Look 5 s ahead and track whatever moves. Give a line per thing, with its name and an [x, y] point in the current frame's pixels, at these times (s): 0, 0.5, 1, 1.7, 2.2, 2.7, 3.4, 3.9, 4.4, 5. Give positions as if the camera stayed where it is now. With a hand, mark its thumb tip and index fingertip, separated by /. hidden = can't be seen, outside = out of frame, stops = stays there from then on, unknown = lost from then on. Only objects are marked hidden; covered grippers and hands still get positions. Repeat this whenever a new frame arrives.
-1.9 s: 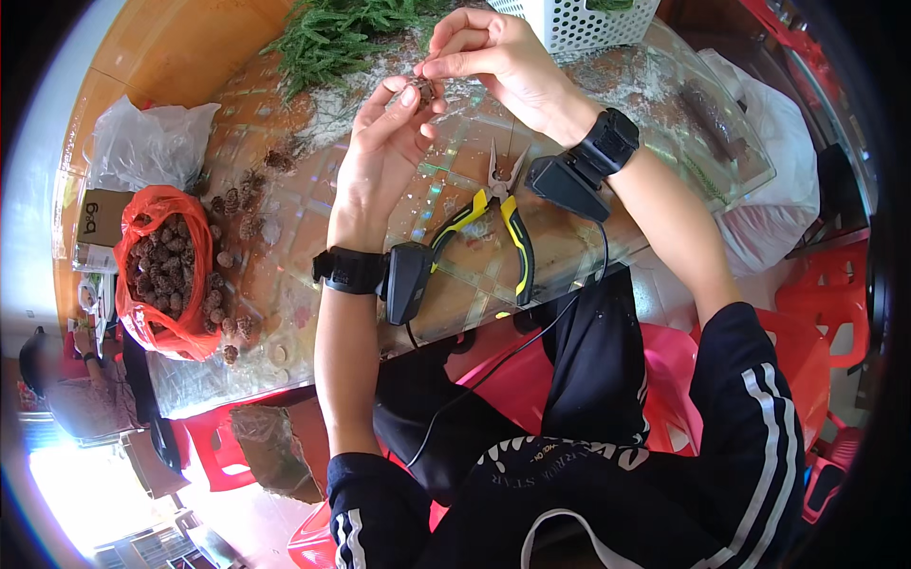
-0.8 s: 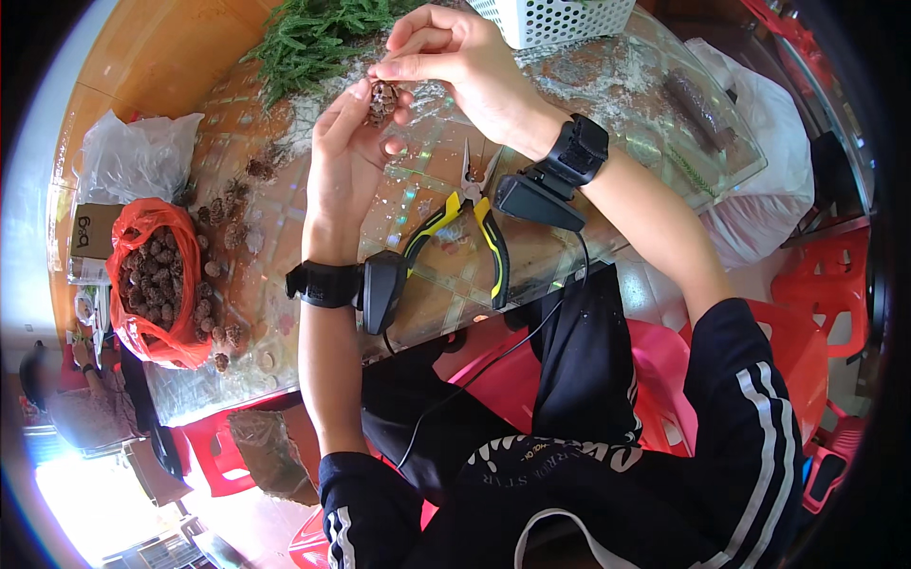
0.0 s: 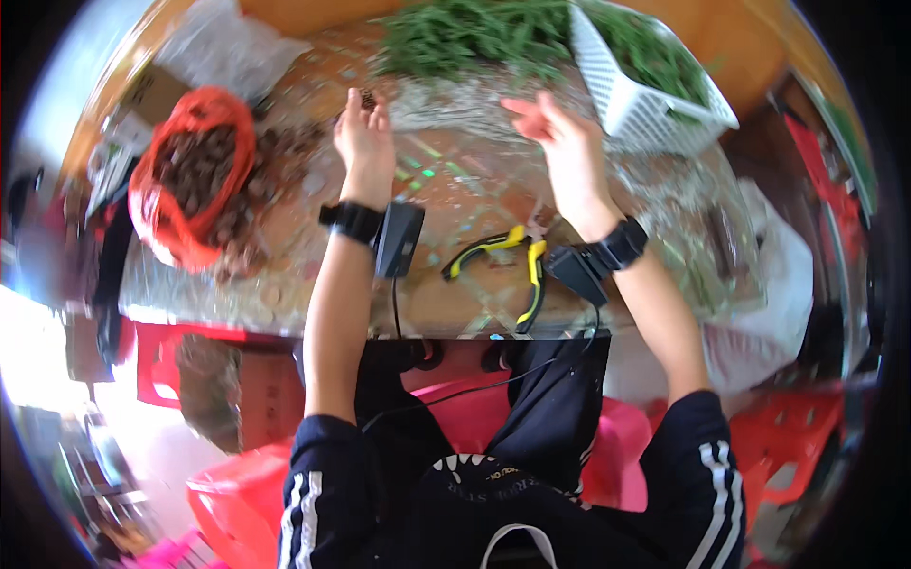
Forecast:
small brown pine cone: [366, 101] [328, 115] hidden hidden hidden hidden hidden hidden hidden hidden
small brown pine cone: [252, 259] [252, 259] [252, 259] hidden hidden [490, 143] [469, 171] [470, 152] [462, 132] [476, 119]
small brown pine cone: [228, 273] [228, 273] [228, 273] [226, 280] hidden hidden [462, 197] stops
small brown pine cone: hidden [230, 258] [230, 258] hidden hidden hidden [492, 166] [482, 164] stops
left hand: [355, 91]/[367, 97] [306, 122]/[322, 117] [282, 140]/[287, 118] [301, 110]/[305, 90] [333, 68]/[350, 45] [378, 60]/[402, 58] [460, 129]/[476, 130] [465, 156]/[470, 141] [456, 126]/[456, 119] [469, 114]/[469, 107]
right hand: [548, 100]/[529, 129] [505, 134]/[500, 177] [295, 195]/[307, 189] [249, 279]/[230, 262] [231, 190]/[215, 189] [481, 162]/[475, 141] [484, 189]/[477, 158] [477, 157]/[498, 152] [489, 138]/[502, 142] [556, 201]/[570, 192]

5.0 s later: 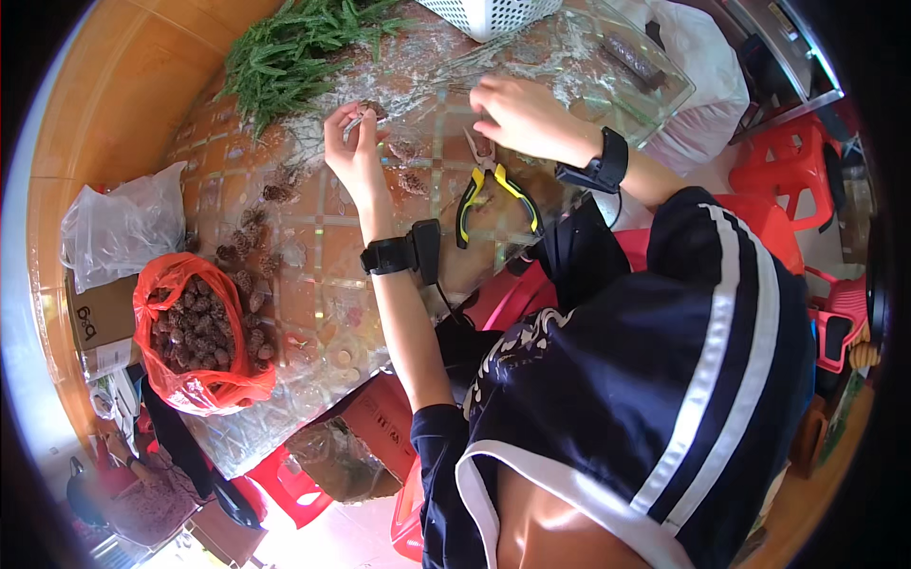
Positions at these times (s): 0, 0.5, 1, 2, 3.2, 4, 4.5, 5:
small brown pine cone: [372, 112] [386, 118] [402, 118] [392, 112] [392, 116] [407, 118] [408, 118] [415, 120]
thin wire piece: hidden hidden [469, 93] [411, 86] [417, 94] [422, 99] stops
left hand: [364, 114]/[357, 108] [387, 117]/[377, 106] [400, 116]/[391, 107] [388, 121]/[377, 100] [393, 120]/[379, 103] [404, 123]/[397, 104] [408, 122]/[401, 104] [408, 124]/[408, 107]
right hand: [481, 128]/[486, 113] [480, 113]/[492, 96] [489, 106]/[498, 100] [435, 78]/[423, 79] [447, 80]/[436, 80] [447, 85]/[435, 87] [445, 91]/[435, 92] [440, 98]/[431, 96]

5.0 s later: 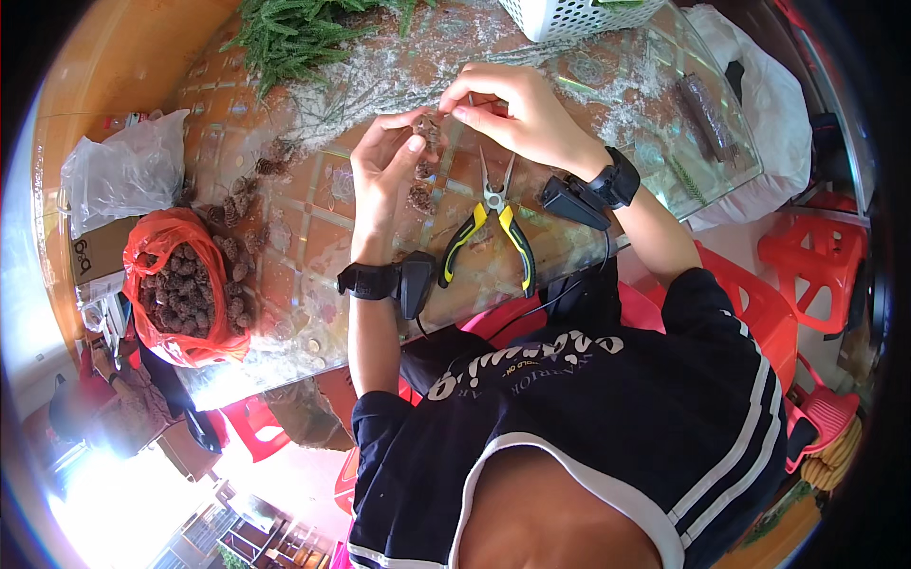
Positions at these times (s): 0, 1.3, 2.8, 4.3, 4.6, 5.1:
small brown pine cone: [426, 129] [422, 131] [434, 170] [447, 145] [441, 134] [450, 129]
thin wire piece: [444, 114] [440, 118] [444, 145] [449, 123] [453, 116] [471, 96]
left hand: [415, 135]/[421, 111] [405, 147]/[411, 117] [423, 147]/[435, 152] [431, 143]/[437, 123] [447, 146]/[434, 129] [459, 137]/[437, 122]
right hand: [459, 112]/[450, 108] [456, 113]/[444, 107] [458, 139]/[460, 130] [455, 123]/[455, 86] [463, 121]/[468, 89] [469, 106]/[479, 75]

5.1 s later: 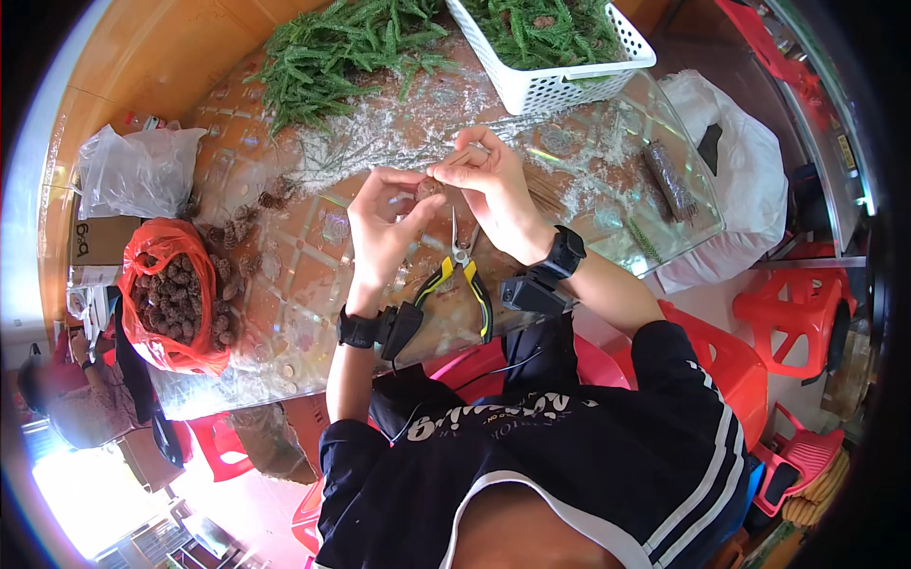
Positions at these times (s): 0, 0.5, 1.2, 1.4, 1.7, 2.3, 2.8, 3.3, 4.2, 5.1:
small brown pine cone: [428, 189] [443, 161] [418, 155] [326, 170] [217, 251] hidden hidden hidden hidden hidden
small brown pine cone: [397, 257] [397, 257] [397, 257] [397, 257] [397, 257] [397, 257] [397, 257] [343, 216] [360, 149] [376, 153]
thin wire piece: [448, 162] [457, 138] [430, 132] hidden hidden hidden hidden hidden hidden hidden
left hand: [435, 197]/[418, 182] [445, 158]/[442, 151] [426, 156]/[408, 146] [340, 166]/[316, 162] [230, 234]/[218, 245] [262, 221]/[250, 231] [370, 252]/[352, 234] [376, 215]/[362, 202] [346, 152]/[353, 135] [369, 158]/[375, 136]
right hand: [445, 171]/[457, 144] [462, 140]/[477, 117] [461, 140]/[458, 120] [459, 141]/[453, 143] [475, 126]/[489, 165] [472, 136]/[496, 175] [463, 135]/[487, 166] [473, 115]/[486, 142] [483, 181]/[488, 175] [458, 172]/[459, 168]

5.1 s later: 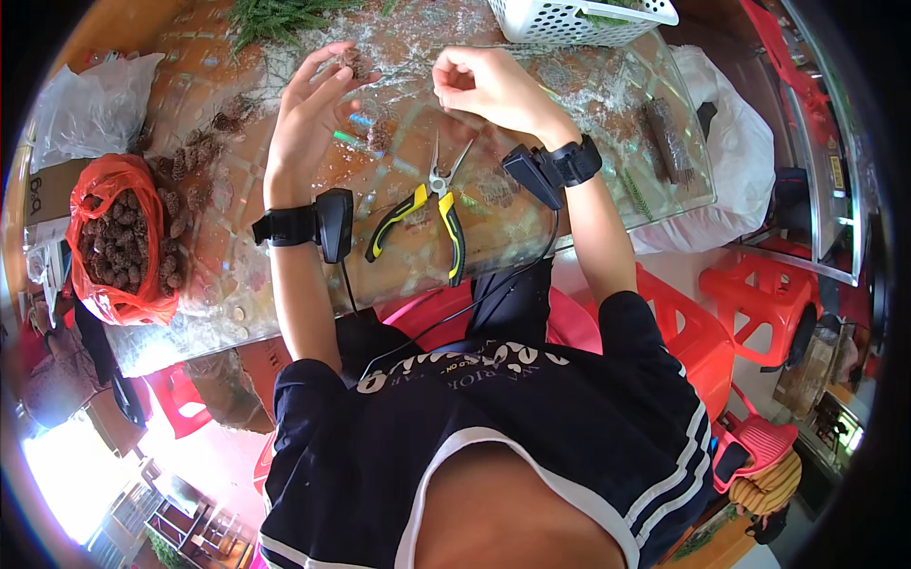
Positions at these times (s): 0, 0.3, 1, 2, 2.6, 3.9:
small brown pine cone: [350, 64] [365, 70] [375, 77] stops
thin wire piece: [450, 117] [407, 78] [406, 71] stops
left hand: [341, 70]/[351, 48] [353, 76]/[360, 46] [363, 81]/[379, 59] [359, 82]/[378, 76] [356, 81]/[370, 90] [364, 87]/[370, 71]
right hand: [442, 93]/[443, 89] [437, 76]/[428, 68] [436, 67]/[430, 58] [441, 64]/[436, 56] [438, 68]/[431, 59] [436, 72]/[430, 66]

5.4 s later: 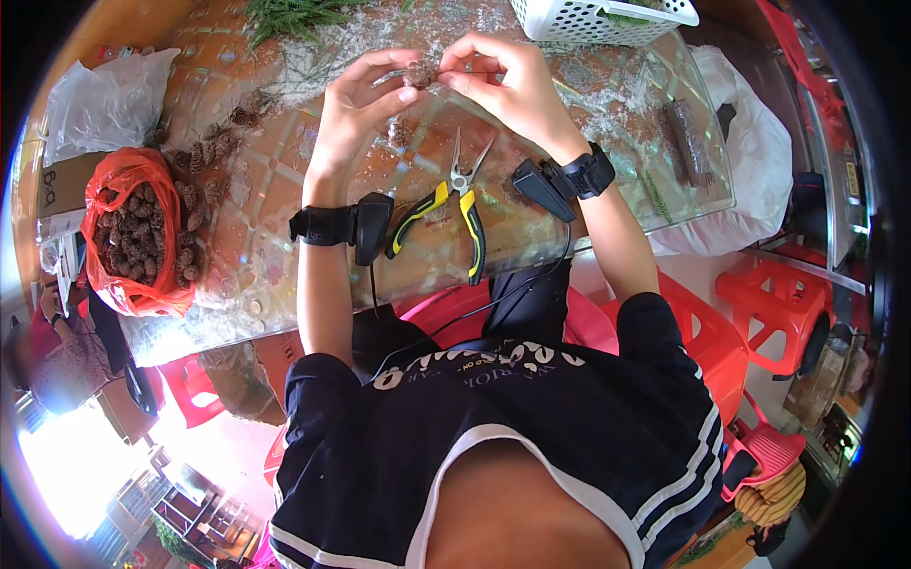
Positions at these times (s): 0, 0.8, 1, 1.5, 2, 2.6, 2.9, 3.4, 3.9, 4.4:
small brown pine cone: [419, 74] [375, 60] [375, 60] [398, 72] [392, 93] [408, 89] [403, 84] [429, 121] [422, 95] [438, 90]
thin wire piece: [437, 74] [421, 59] [423, 59] [431, 75] [426, 78] [431, 75] [427, 71] [431, 101] [435, 79] [445, 73]
left hand: [410, 85]/[408, 61] [350, 62]/[365, 41] [354, 67]/[366, 38] [384, 84]/[395, 46] [359, 92]/[384, 78] [383, 74]/[402, 80] [375, 71]/[397, 75] [405, 94]/[426, 104] [393, 92]/[428, 77] [412, 88]/[441, 79]
right hand: [446, 81]/[447, 71] [461, 56]/[452, 57] [465, 56]/[452, 59] [458, 64]/[446, 69] [450, 77]/[445, 78] [454, 75]/[444, 72] [447, 71]/[436, 66] [444, 97]/[433, 87] [445, 88]/[438, 61] [455, 75]/[480, 49]

